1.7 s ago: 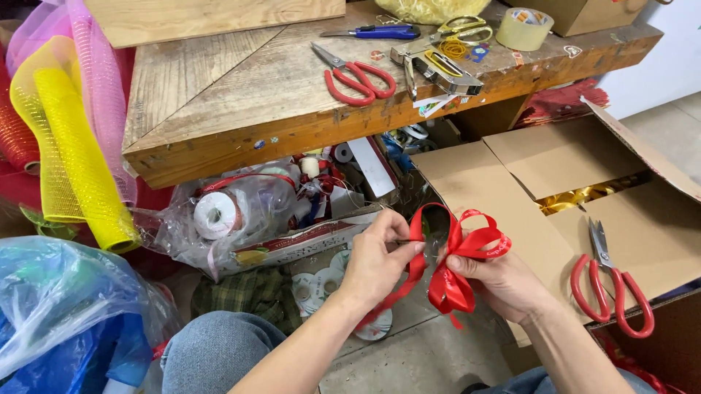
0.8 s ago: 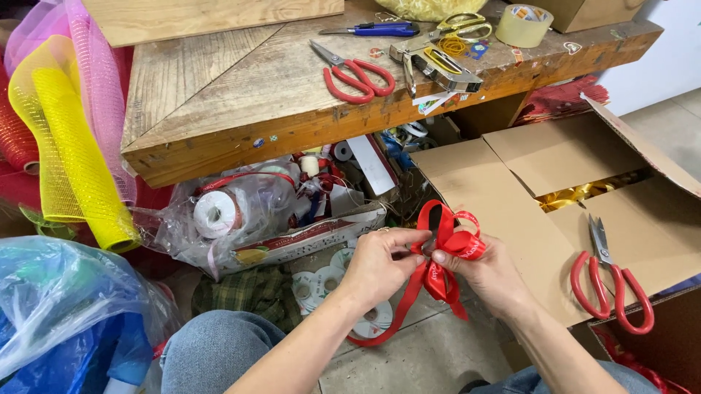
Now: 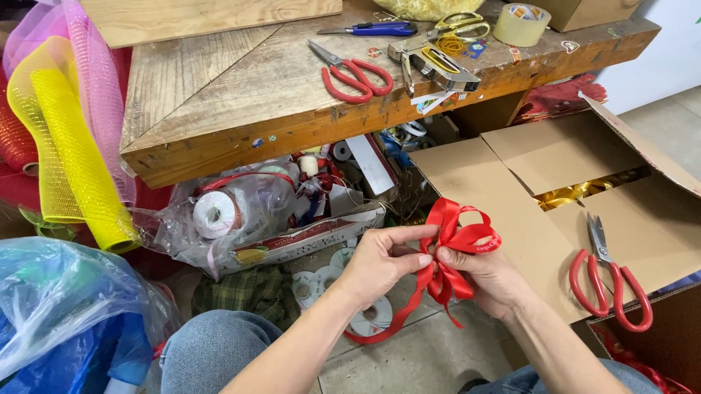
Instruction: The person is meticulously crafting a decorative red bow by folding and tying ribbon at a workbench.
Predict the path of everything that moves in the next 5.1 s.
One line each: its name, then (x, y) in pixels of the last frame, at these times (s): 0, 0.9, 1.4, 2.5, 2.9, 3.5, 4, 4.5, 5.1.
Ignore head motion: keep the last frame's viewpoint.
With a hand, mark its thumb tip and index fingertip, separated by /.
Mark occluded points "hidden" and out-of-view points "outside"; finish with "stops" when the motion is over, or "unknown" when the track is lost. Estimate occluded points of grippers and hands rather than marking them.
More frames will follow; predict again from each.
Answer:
red ribbon bow: (449, 250) (534, 192) (390, 359) (441, 260) (453, 246) (453, 246) (452, 246) (447, 249) (444, 252)
left hand: (433, 262)/(437, 229) (428, 263)/(426, 229) (391, 233)/(387, 203) (402, 223)/(404, 223) (406, 227)/(402, 229) (412, 240)/(398, 219) (422, 256)/(423, 225) (429, 259)/(431, 228) (424, 262)/(431, 231)
right hand: (434, 252)/(436, 237) (512, 199)/(518, 191) (407, 381)/(382, 365) (439, 279)/(426, 268) (448, 244)/(448, 245) (449, 246)/(441, 241) (447, 243)/(436, 239) (446, 248)/(435, 239) (437, 254)/(430, 238)

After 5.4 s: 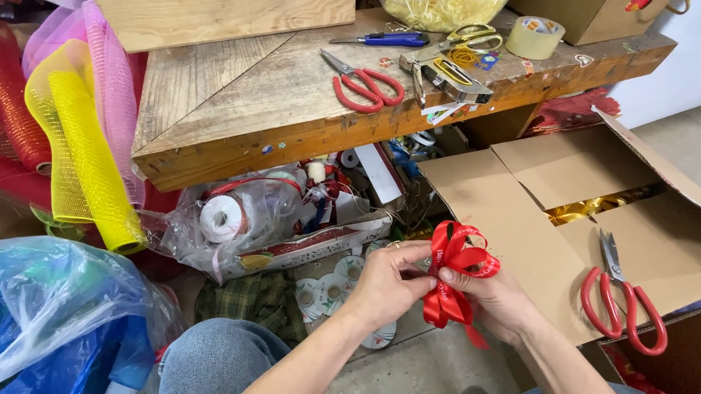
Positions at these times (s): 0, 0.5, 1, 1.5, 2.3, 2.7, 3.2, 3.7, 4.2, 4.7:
red ribbon bow: (453, 271) (455, 274) (456, 274) (459, 271) (467, 263) (460, 263) (454, 265) (459, 265) (452, 273) (477, 248)
left hand: (436, 282)/(446, 246) (437, 284)/(453, 251) (436, 284)/(452, 251) (435, 284)/(454, 241) (434, 260)/(427, 261) (427, 275)/(435, 244) (429, 276)/(433, 246) (439, 275)/(436, 238) (430, 285)/(453, 254) (439, 282)/(429, 230)
right hand: (443, 272)/(434, 255) (443, 274)/(435, 258) (445, 276)/(440, 261) (447, 270)/(441, 261) (460, 263)/(456, 256) (454, 263)/(445, 248) (444, 266)/(436, 255) (451, 264)/(445, 250) (436, 275)/(433, 259) (461, 247)/(462, 247)

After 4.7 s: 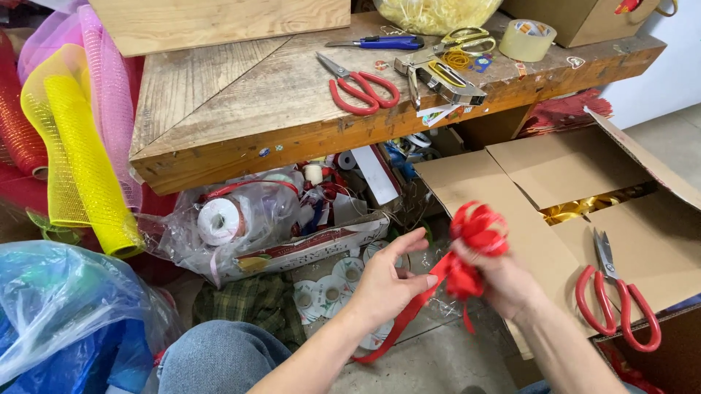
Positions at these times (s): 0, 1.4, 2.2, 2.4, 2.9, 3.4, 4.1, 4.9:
red ribbon bow: (472, 247) (417, 321) (452, 268) (454, 268) (446, 271) (439, 280) (435, 270) (434, 268)
left hand: (435, 281)/(425, 230) (423, 264)/(424, 277) (417, 273)/(417, 249) (418, 274)/(420, 247) (421, 276)/(427, 246) (417, 282)/(435, 254) (412, 271)/(414, 264) (421, 275)/(424, 267)
right hand: (456, 247)/(457, 247) (415, 339)/(394, 334) (442, 267)/(435, 255) (442, 266)/(436, 254) (439, 268)/(431, 254) (423, 281)/(422, 263) (422, 269)/(417, 260) (421, 267)/(421, 260)

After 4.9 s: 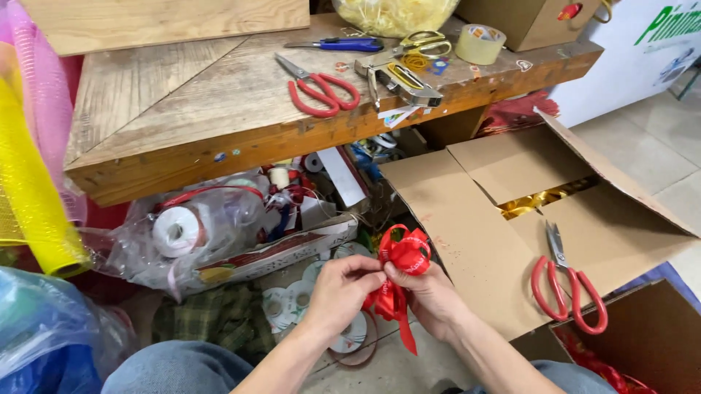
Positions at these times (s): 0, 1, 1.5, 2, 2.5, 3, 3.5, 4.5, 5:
red ribbon bow: (399, 269) (394, 269) (304, 205) (251, 199) (245, 186) (298, 194) (277, 201) stops
large red-handled scissors: (563, 275) (563, 275) (563, 275) (563, 275) (563, 275) (563, 275) (563, 276) (370, 375) (437, 300)
gold twist tie: hidden hidden hidden hidden (329, 218) (356, 257) hidden hidden hidden
left hand: (386, 277)/(389, 268) (391, 273)/(379, 270) (303, 206)/(296, 208) (245, 200)/(239, 204) (239, 188)/(230, 191) (289, 199)/(284, 198) (270, 205)/(267, 201) (268, 198)/(268, 201) (271, 205)/(268, 203)
right hand: (386, 269)/(386, 262) (388, 271)/(382, 268) (389, 220)/(389, 223) (343, 273)/(352, 270) (353, 235)/(349, 237) (390, 274)/(378, 263) (539, 280)/(563, 300) (405, 322)/(372, 322) (434, 283)/(436, 299)

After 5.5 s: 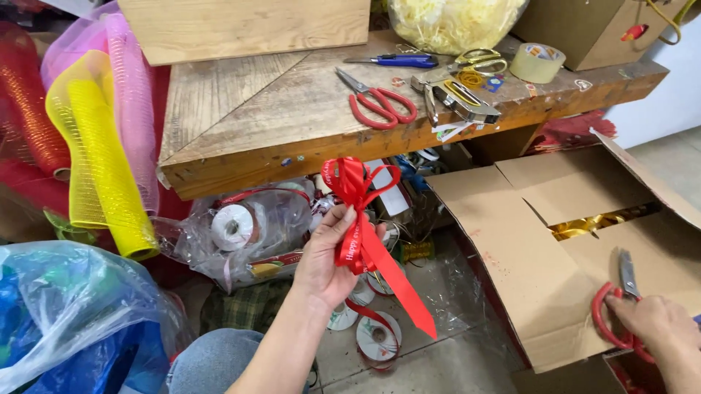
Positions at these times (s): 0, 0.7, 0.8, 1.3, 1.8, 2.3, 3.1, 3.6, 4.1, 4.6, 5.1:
red ribbon bow: (357, 212) (352, 208) (351, 209) (379, 237) (400, 249) (412, 257) (418, 257) (429, 266) (431, 264) (431, 264) (441, 274)
gold twist tie: hidden hidden hidden (453, 304) (433, 258) (430, 253) (423, 253) (427, 264) (440, 265) (435, 259) (478, 263)
left hand: (351, 213)/(346, 212) (346, 210)/(341, 209) (347, 212)/(342, 209) (375, 236)/(368, 236) (396, 250)/(391, 246) (408, 256)/(402, 253) (415, 253)/(404, 253) (424, 269)/(422, 255) (425, 258)/(427, 251) (426, 257)/(426, 253) (434, 275)/(447, 263)
right hand: (606, 286)/(641, 330) (437, 290)/(394, 295) (435, 297)/(406, 295) (457, 294)/(451, 299) (451, 276)/(441, 279) (465, 258)/(450, 252) (451, 269)/(442, 260) (439, 273)/(430, 263) (460, 273)/(452, 270) (445, 284)/(438, 276) (455, 280)/(449, 274)

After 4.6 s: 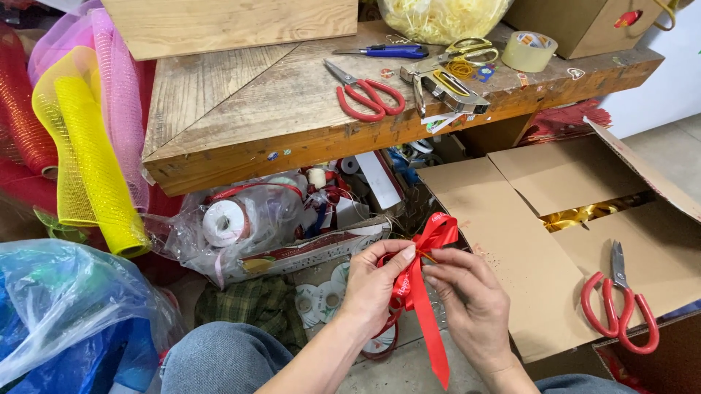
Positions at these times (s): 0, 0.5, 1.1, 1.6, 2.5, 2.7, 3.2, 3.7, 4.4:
red ribbon bow: (418, 257) (428, 267) (433, 281) (432, 259) (437, 274) (426, 265) (436, 276) (428, 273) (425, 273)
gold twist tie: (422, 253) (465, 255) (462, 256) (432, 265) (452, 292) (429, 263) (464, 289) (449, 282) (428, 272)
left hand: (414, 250)/(414, 246) (421, 268)/(435, 256) (433, 278)/(440, 267) (421, 270)/(416, 278) (432, 279)/(409, 285) (421, 270)/(399, 276) (430, 280)/(404, 288) (423, 274)/(396, 276) (424, 279)/(409, 278)
right hand: (431, 278)/(425, 270) (443, 273)/(437, 268) (453, 264)/(451, 265) (460, 265)/(452, 268) (451, 274)/(449, 277) (442, 280)/(444, 265) (448, 283)/(449, 281) (435, 289)/(436, 277) (436, 281)/(435, 266)

